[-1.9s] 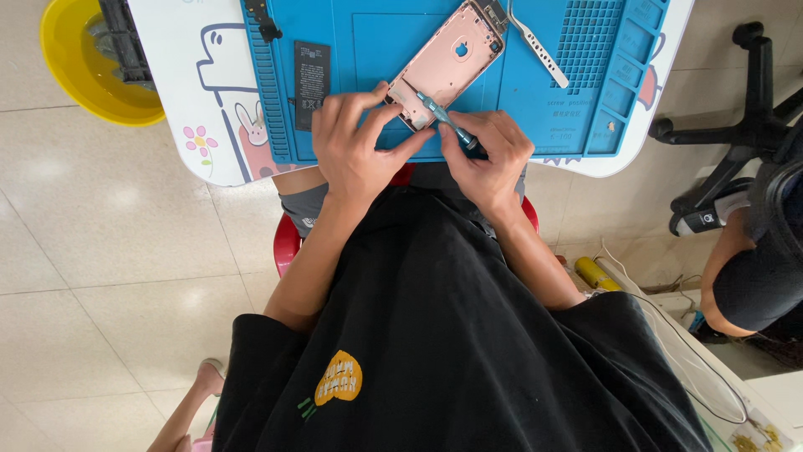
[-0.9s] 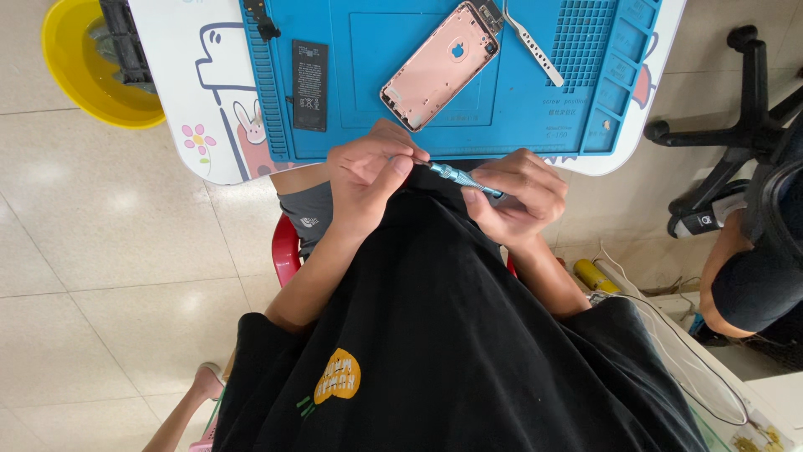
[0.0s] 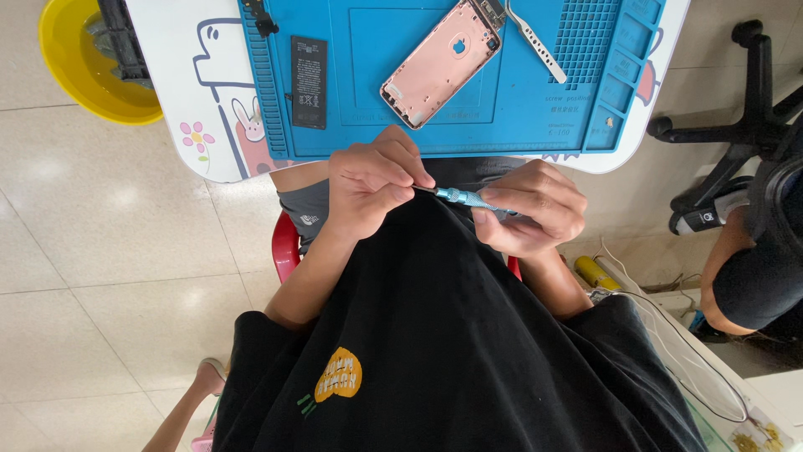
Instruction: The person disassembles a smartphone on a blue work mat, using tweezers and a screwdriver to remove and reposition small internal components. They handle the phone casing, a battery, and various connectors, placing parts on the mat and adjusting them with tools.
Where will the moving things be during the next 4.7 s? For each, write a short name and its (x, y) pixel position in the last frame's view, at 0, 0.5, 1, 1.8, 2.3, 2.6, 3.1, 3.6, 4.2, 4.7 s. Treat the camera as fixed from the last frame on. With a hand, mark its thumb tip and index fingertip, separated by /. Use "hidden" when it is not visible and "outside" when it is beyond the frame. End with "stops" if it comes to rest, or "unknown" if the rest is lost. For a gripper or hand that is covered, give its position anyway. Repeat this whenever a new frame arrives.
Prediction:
blue precision screwdriver: (467, 198) (467, 196) (467, 196) (463, 195) (463, 199) (464, 200) (466, 203) (466, 205) (466, 203) (473, 158)
left hand: (413, 187)/(412, 188) (416, 186)/(414, 185) (418, 184)/(416, 186) (418, 184)/(416, 185) (418, 188)/(414, 188) (418, 188)/(414, 187) (421, 191)/(417, 194) (424, 200)/(419, 202) (426, 200)/(420, 196) (423, 146)/(409, 112)
right hand: (473, 203)/(482, 197) (472, 201)/(481, 196) (474, 200)/(482, 197) (471, 200)/(476, 195) (470, 206)/(477, 198) (472, 205)/(477, 199) (474, 206)/(480, 202) (474, 209)/(479, 203) (473, 207)/(478, 202) (475, 168)/(481, 158)

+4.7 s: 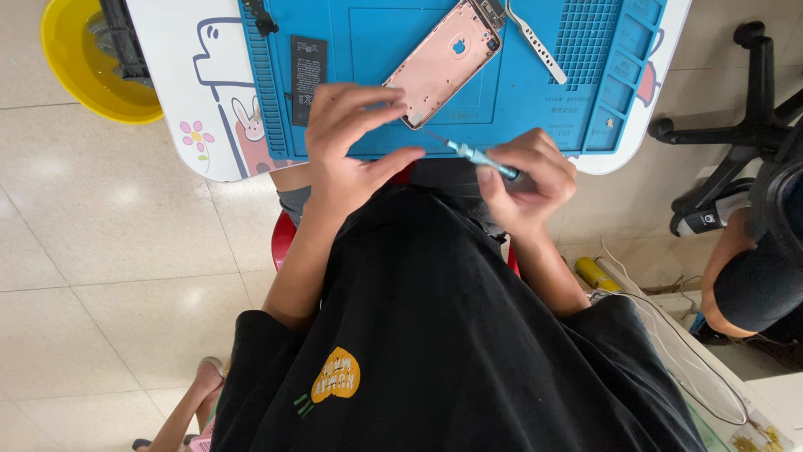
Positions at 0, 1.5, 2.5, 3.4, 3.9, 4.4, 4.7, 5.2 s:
blue precision screwdriver: (474, 156) (442, 104) stops
left hand: (425, 144)/(410, 110) (422, 116)/(394, 79) (421, 116)/(393, 82) (421, 115)/(395, 82) (421, 116)/(394, 83) (420, 116)/(395, 86) (421, 116)/(395, 88) (423, 118)/(395, 95)
right hand: (477, 166)/(483, 156) (447, 112)/(452, 108) stops

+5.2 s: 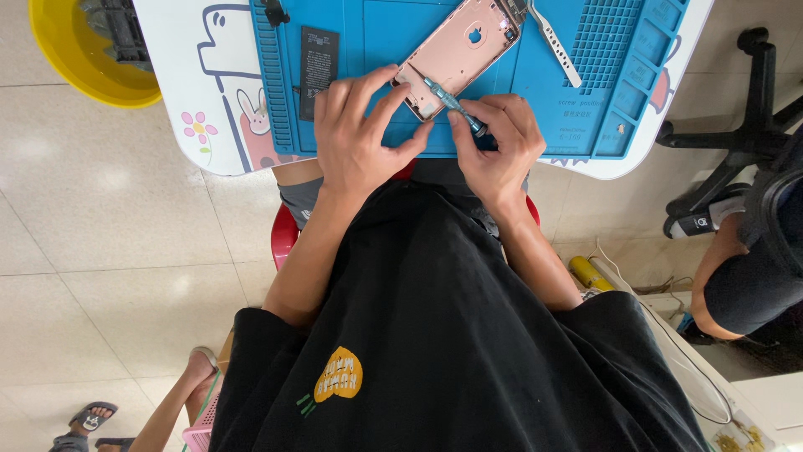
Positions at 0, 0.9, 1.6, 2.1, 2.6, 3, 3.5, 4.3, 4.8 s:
right hand: (455, 109)/(462, 106) (451, 117)/(452, 108) (454, 112)/(466, 104) (460, 104)/(469, 106) (445, 119)/(469, 98) (448, 114)/(470, 94) (451, 117)/(468, 102) (458, 104)/(472, 119) (446, 114)/(461, 113)

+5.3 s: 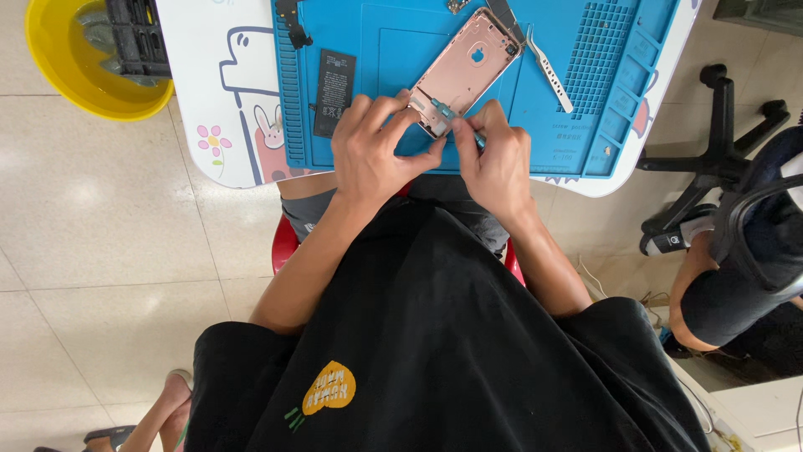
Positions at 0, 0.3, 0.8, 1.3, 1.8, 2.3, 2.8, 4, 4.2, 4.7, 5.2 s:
pink phone back casing: (463, 73) (465, 74) (465, 78) (467, 81) (465, 82) (470, 86) (469, 93) (463, 119) (458, 121) (458, 122) (448, 124)
blue precision screwdriver: (450, 116) (457, 117) (457, 124) (457, 126) (459, 127) (539, 111) (533, 113) (566, 135) (550, 131) (549, 133) (554, 137)
left hand: (444, 133)/(415, 121) (445, 132)/(417, 122) (443, 135)/(416, 126) (444, 137)/(417, 128) (441, 138)/(416, 129) (442, 140)/(416, 129) (436, 145)/(416, 134) (410, 133)/(410, 130) (407, 132)/(410, 123) (412, 132)/(405, 120) (452, 158)/(433, 91)
right hand: (460, 116)/(470, 134) (472, 109)/(475, 139) (454, 120)/(470, 123) (459, 115)/(468, 128) (473, 110)/(473, 131) (524, 128)/(515, 112) (497, 129)/(485, 114) (510, 131)/(524, 114) (501, 131)/(507, 122) (497, 141)/(501, 145) (496, 151)/(501, 148)

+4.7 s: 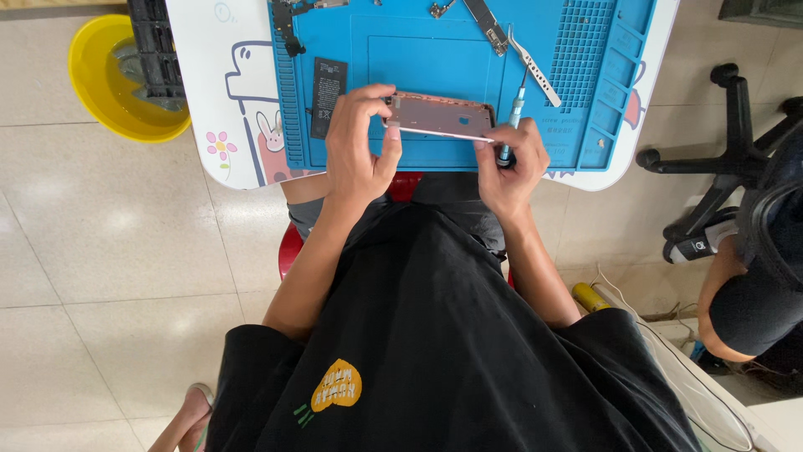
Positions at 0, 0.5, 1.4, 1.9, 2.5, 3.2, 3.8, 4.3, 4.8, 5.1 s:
pink phone back casing: (440, 117) (430, 119) (395, 100) (409, 101) (401, 104) (405, 101) (402, 108) (419, 108) stops
blue precision screwdriver: (516, 114) (517, 114) (571, 41) (578, 37) stops
curved metal tweezers: (536, 73) (536, 73) (536, 73) (530, 66) outside outside (499, 70) (468, 122) (456, 130) (468, 112)
tiny metal bracket: hidden hidden hidden hidden hidden hidden (463, 63) (440, 118) (428, 129) (415, 117)
left hand: (393, 125)/(389, 116) (434, 149)/(414, 88) (398, 115)/(386, 71) (418, 125)/(395, 75) (406, 125)/(387, 77) (410, 122)/(373, 53) (393, 117)/(361, 80) (416, 122)/(416, 95) (425, 133)/(429, 127) (412, 121)/(415, 118)
right hand: (482, 135)/(485, 139) (479, 142)/(484, 139) (583, 53)/(573, 47) (505, 61)/(525, 48) outside outside (494, 68)/(491, 68) (463, 117)/(462, 123) (452, 123)/(452, 130) (468, 109)/(466, 108)

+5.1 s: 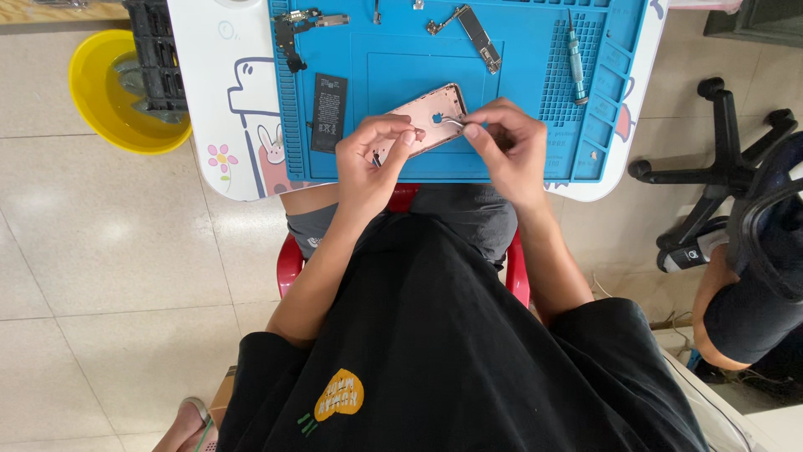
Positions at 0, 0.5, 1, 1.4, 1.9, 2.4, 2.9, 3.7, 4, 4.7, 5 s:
pink phone back casing: (420, 122) (420, 122) (420, 122) (420, 122) (420, 122) (419, 121) (421, 127) (420, 99) (417, 97) (417, 97) (421, 107)
curved metal tweezers: (465, 126) (446, 147) (442, 147) (437, 148) (441, 148) (514, 112) (518, 111) (520, 102) (518, 105) (460, 133) (447, 139)
tiny metal bracket: (414, 131) (414, 140) (413, 142) (413, 145) (413, 146) (480, 93) (485, 91) (495, 84) (492, 88) (420, 127) (409, 137)
left hand: (412, 134)/(415, 131) (411, 134)/(415, 133) (413, 140)/(414, 136) (413, 139)/(414, 136) (415, 142)/(414, 132) (403, 148)/(368, 113) (408, 160)/(390, 117) (391, 112)/(393, 102) (378, 118)/(382, 101) (372, 118)/(389, 128) (403, 125)/(407, 124)
right hand: (466, 123)/(464, 121) (444, 147)/(441, 145) (442, 144)/(439, 147) (444, 148)/(440, 150) (450, 145)/(445, 149) (510, 104)/(504, 102) (512, 99)/(507, 98) (523, 96)/(515, 94) (516, 102)/(515, 103) (450, 127)/(448, 131) (440, 135)/(440, 135)

